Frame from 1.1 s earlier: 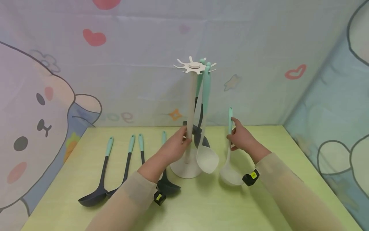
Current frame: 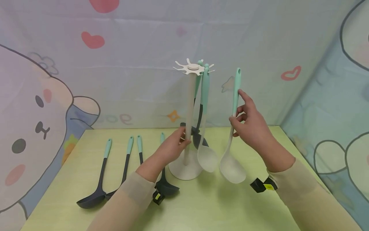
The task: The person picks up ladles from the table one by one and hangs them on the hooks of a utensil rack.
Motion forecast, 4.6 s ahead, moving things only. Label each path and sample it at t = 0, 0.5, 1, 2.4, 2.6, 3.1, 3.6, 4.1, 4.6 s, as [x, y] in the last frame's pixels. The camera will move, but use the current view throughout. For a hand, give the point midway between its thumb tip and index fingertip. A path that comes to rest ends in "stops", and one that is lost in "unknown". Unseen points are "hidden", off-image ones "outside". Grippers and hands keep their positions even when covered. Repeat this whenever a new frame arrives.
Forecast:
white ladle with mint handle: [232, 129] [224, 131] [217, 138] [201, 132] [200, 131] [198, 129] [197, 123] stops
left hand: [196, 135] [196, 136] [197, 136] [197, 136] [197, 136] [197, 136] [196, 136] [193, 138] [179, 134]
right hand: [235, 105] [226, 107] [217, 114] [206, 115] [205, 117] [207, 121] [219, 128] [230, 135] [234, 147]

